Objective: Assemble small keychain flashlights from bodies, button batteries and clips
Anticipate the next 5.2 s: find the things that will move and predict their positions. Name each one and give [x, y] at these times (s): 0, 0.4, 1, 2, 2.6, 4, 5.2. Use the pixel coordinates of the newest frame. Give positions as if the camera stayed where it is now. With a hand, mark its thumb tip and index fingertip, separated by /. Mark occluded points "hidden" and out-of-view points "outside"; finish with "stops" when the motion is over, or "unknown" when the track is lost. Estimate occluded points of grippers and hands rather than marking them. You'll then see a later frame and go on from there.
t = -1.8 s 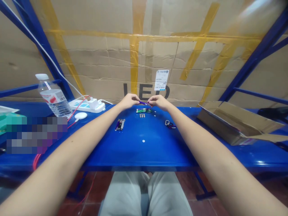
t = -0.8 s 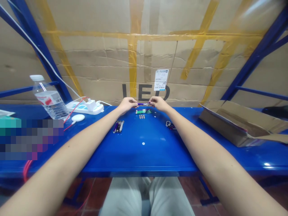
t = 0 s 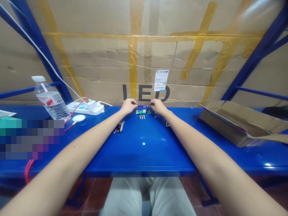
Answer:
silver flashlight body: [122, 127] [122, 127] [122, 127] [122, 127] [122, 125] [150, 123] hidden
left hand: [138, 106]/[138, 105] [136, 108]/[138, 108] [136, 109]/[140, 110] [132, 110]/[135, 110] [121, 127]/[126, 122] [135, 124]/[138, 122] [141, 121]/[147, 123]
right hand: [150, 106]/[148, 107] [150, 107]/[147, 109] [153, 111]/[148, 111] [155, 109]/[149, 105] [150, 110]/[145, 111] [153, 125]/[154, 127] [154, 114]/[155, 115]

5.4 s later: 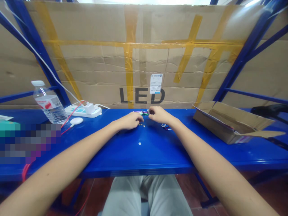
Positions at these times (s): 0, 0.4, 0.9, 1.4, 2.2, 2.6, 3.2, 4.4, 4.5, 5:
silver flashlight body: hidden [146, 119] [145, 119] [144, 118] [145, 116] [143, 115] [144, 113] [147, 111] stops
left hand: [138, 122]/[144, 123] [138, 124]/[139, 125] [142, 116]/[143, 116] [142, 115]/[144, 116] [142, 115]/[144, 116] [139, 113]/[142, 114] [141, 116]/[141, 115] [144, 114]/[144, 113] stops
right hand: [151, 116]/[150, 116] [149, 120]/[147, 119] [146, 121]/[141, 119] [147, 120]/[143, 119] [147, 118]/[142, 120] [148, 118]/[142, 119] [148, 116]/[140, 113] [148, 112]/[147, 109] [148, 112]/[147, 109] [148, 114]/[146, 111]

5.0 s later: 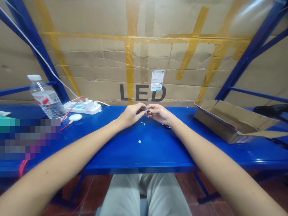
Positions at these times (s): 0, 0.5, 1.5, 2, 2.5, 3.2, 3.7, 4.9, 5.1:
right hand: [148, 112]/[147, 109] [149, 107]/[149, 107] [149, 107]/[149, 109] [149, 110]/[149, 109] [149, 109]/[149, 109] [149, 111]/[149, 110] [150, 107]/[150, 109] [148, 104]/[153, 108] [148, 104]/[153, 108]

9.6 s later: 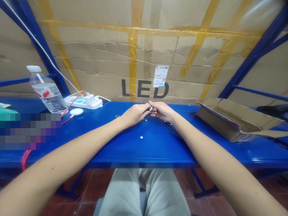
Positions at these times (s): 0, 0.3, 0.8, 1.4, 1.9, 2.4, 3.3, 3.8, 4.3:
silver flashlight body: [151, 108] [151, 107] [151, 108] [150, 111] [151, 114] [150, 113] [150, 113] [149, 113] [144, 111]
button battery: [144, 118] [144, 118] [144, 118] [144, 118] [146, 115] [148, 111] hidden hidden hidden
button battery: [146, 120] [146, 120] [146, 120] [146, 120] [146, 120] [146, 120] [146, 119] [148, 112] hidden
left hand: [150, 112]/[151, 111] [149, 111]/[150, 111] [149, 110]/[150, 109] [145, 110]/[148, 111] [141, 118]/[144, 120] [146, 113]/[148, 114] [145, 118]/[147, 120] [148, 112]/[150, 114] [144, 105]/[143, 105]
right hand: [147, 101]/[152, 107] [148, 102]/[152, 106] [151, 107]/[151, 107] [150, 115]/[147, 115] [152, 117]/[147, 118] [150, 117]/[149, 118] [150, 117]/[149, 117] [149, 118]/[150, 118] [142, 114]/[142, 114]

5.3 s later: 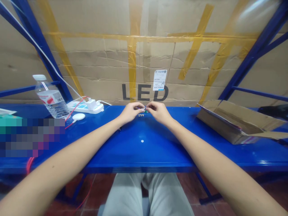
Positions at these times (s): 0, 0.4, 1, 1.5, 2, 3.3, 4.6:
right hand: [147, 108]/[146, 109] [148, 110]/[148, 112] [148, 112]/[151, 116] [148, 111]/[152, 116] [148, 112]/[152, 116] [149, 113]/[152, 117] [159, 122]/[157, 121]

